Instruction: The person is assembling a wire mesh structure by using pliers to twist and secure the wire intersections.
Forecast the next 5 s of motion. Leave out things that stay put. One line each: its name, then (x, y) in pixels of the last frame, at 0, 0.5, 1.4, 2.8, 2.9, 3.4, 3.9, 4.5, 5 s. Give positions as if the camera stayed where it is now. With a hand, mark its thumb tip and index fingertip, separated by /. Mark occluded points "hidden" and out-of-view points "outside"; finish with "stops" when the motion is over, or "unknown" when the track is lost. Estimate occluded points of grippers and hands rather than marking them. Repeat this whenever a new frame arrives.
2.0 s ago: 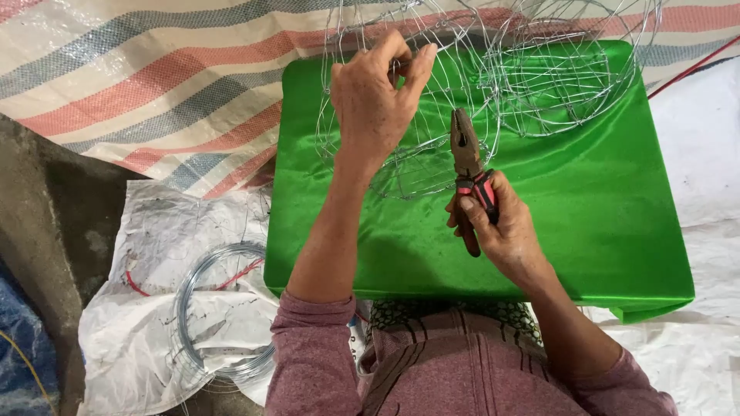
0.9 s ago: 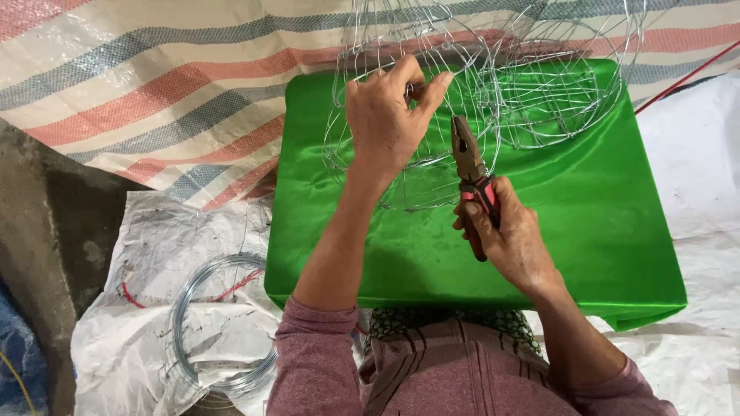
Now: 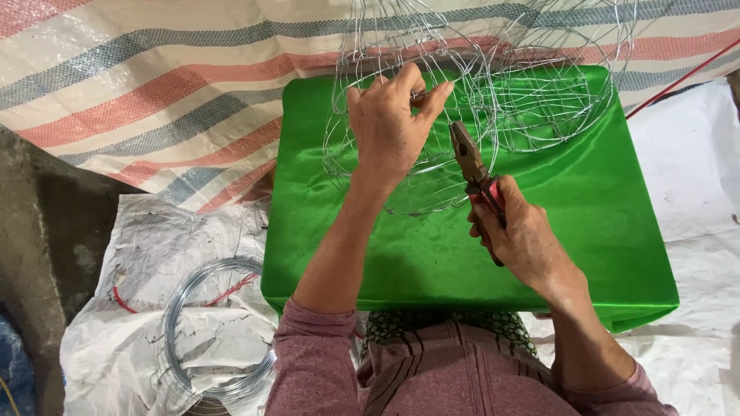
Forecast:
pliers with red and black handles: (479, 187) (474, 209) (449, 215) (457, 193) (457, 194) (460, 192) (486, 218) stops
silver wire mesh cage: (414, 102) (411, 108) (417, 119) (416, 108) (416, 108) (421, 108) (437, 118) (455, 120) (449, 118)
left hand: (449, 88)/(420, 96) (442, 80)/(420, 94) (446, 102)/(432, 119) (416, 168)/(406, 176) (416, 165)/(408, 171) (422, 169)/(415, 171) (433, 183)/(429, 183) (444, 184)/(437, 186) (440, 184)/(435, 187)
right hand: (478, 208)/(481, 208) (476, 237)/(472, 236) (464, 241)/(456, 241) (476, 215)/(462, 214) (477, 216)/(464, 216) (481, 213)/(472, 214) (506, 246)/(496, 252) (505, 248)/(491, 244) (501, 244)/(490, 244)

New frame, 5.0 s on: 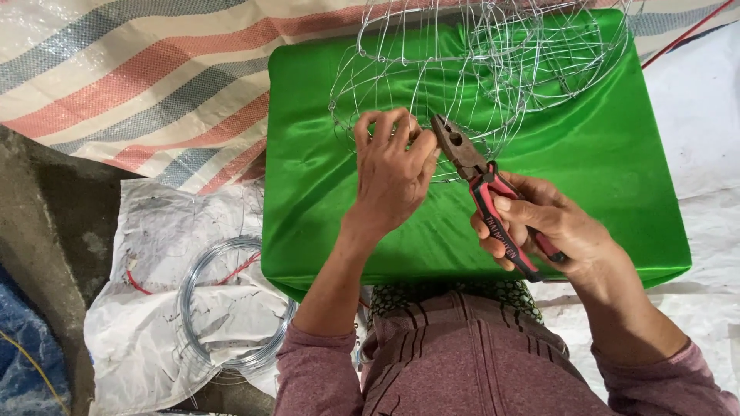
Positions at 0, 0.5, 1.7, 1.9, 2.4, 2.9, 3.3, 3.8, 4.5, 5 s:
pliers with red and black handles: (482, 177) (494, 166) (499, 162) (496, 161) (499, 173) (482, 184) (484, 179) (482, 181) (496, 193) (541, 166)
silver wire mesh cage: (437, 69) (439, 75) (439, 75) (440, 78) (443, 65) (436, 66) (441, 69) (440, 69) (423, 57) (406, 51)
left hand: (431, 145)/(425, 148) (436, 147)/(432, 151) (430, 163)/(424, 160) (426, 158)/(424, 159) (437, 131)/(429, 136) (425, 130)/(428, 134) (432, 135)/(434, 138) (426, 141)/(429, 142) (417, 126)/(413, 128) (375, 100)/(369, 121)
right hand: (495, 205)/(484, 207) (512, 195)/(502, 197) (523, 193)/(502, 194) (512, 194)/(500, 188) (517, 209)/(503, 207) (500, 220)/(480, 211) (497, 213)/(480, 209) (488, 212)/(482, 210) (505, 229)/(493, 227) (532, 192)/(531, 184)

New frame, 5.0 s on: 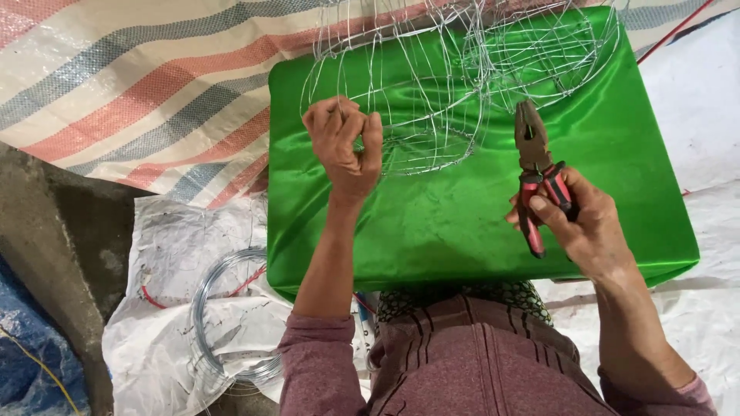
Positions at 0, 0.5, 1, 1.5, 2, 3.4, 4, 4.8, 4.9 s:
pliers with red and black handles: (539, 173) (532, 174) (522, 142) (517, 135) (520, 127) (480, 162) (488, 143) (468, 110) (465, 107)
silver wire mesh cage: (399, 69) (403, 78) (407, 81) (417, 76) (438, 77) (405, 100) (404, 81) (362, 43) (359, 39)
left hand: (371, 117)/(366, 137) (371, 115)/(359, 136) (381, 108)/(367, 120) (386, 108)/(372, 120) (406, 107)/(390, 113) (415, 178)/(418, 160) (423, 162)/(429, 150) (384, 113)/(389, 102) (379, 105)/(384, 102)
right hand: (532, 199)/(530, 191) (531, 207)/(530, 194) (533, 172)/(542, 158) (533, 169)/(544, 153) (531, 164)/(550, 149) (501, 194)/(513, 179) (511, 182)/(538, 172) (481, 139)/(497, 131) (477, 136)/(506, 129)

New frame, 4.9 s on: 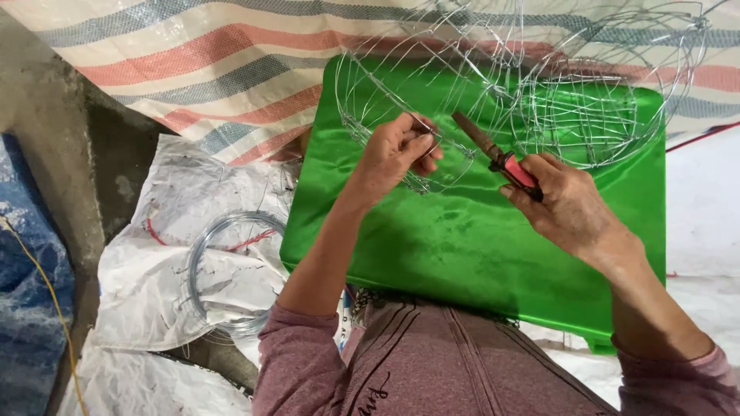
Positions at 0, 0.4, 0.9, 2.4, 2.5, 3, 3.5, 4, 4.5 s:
pliers with red and black handles: (504, 162) (495, 156) (495, 147) (492, 141) (490, 138) (488, 131) stops
left hand: (431, 139)/(435, 137) (429, 138)/(436, 133) (431, 132)/(434, 135) (425, 124)/(425, 141) (423, 124)/(424, 138) (426, 125)/(419, 142) (424, 123)/(417, 141) (422, 124)/(417, 141) (424, 128)/(413, 148)
right hand: (507, 190)/(533, 193) (503, 184)/(525, 185) (511, 168)/(509, 151) (510, 152)/(519, 162) (504, 150)/(521, 155) (507, 138)/(527, 155) (493, 139)/(522, 155) (496, 141)/(523, 153) (495, 142)/(524, 137)

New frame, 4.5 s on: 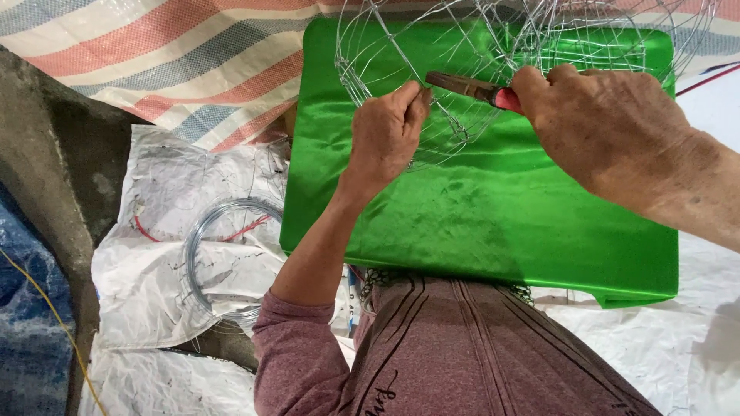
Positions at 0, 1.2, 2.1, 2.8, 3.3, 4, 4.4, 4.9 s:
pliers with red and black handles: (497, 96) (463, 170) (496, 166) (499, 153) (505, 149) (524, 131) (515, 150) (500, 154)
silver wire mesh cage: (434, 53) (388, 55) (427, 56) (431, 57) (427, 51) (442, 51) (447, 48) (444, 45)
left hand: (425, 98)/(415, 122) (395, 116)/(406, 108) (415, 133)/(408, 151) (418, 123)/(412, 145) (418, 114)/(409, 139) (434, 115)/(418, 137) (437, 112)/(424, 132) (429, 100)/(416, 123)
right hand: (510, 108)/(542, 100) (460, 198)/(449, 189) (488, 191)/(479, 191) (483, 179)/(491, 183) (483, 174)/(502, 179) (525, 152)/(535, 151) (515, 177)/(518, 172) (498, 180)/(504, 175)

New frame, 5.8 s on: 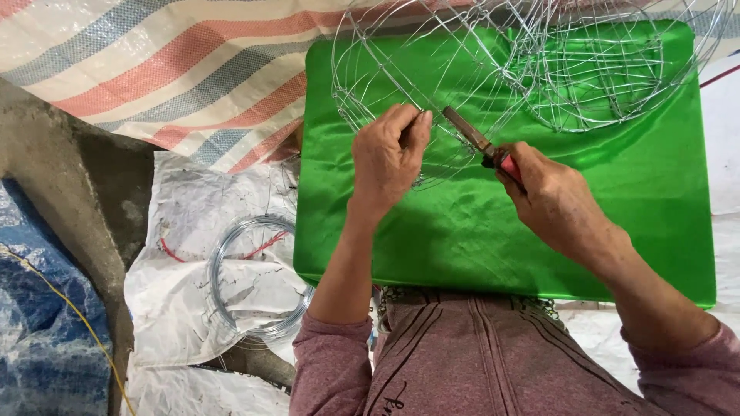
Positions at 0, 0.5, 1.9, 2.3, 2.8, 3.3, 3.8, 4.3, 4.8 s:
pliers with red and black handles: (494, 156) (488, 150) (511, 192) (498, 207) (521, 205) (552, 202) (546, 205) (540, 211) (510, 194)
silver wire mesh cage: (430, 72) (426, 69) (410, 77) (397, 92) (388, 91) (446, 76) (424, 90) (436, 89) (436, 89)
left hand: (425, 118)/(417, 140) (420, 111)/(413, 136) (386, 127)/(383, 152) (365, 152)/(375, 153) (338, 172)/(342, 174) (401, 146)/(405, 146) (382, 156)/(389, 148) (342, 161)/(330, 145) (464, 129)/(435, 95)
right hand: (500, 172)/(509, 171) (494, 166)/(500, 161) (498, 211)/(488, 211) (487, 229)/(477, 223) (507, 227)/(494, 219) (533, 223)/(520, 212) (528, 221)/(514, 219) (522, 224)/(513, 228) (500, 220)/(510, 220)

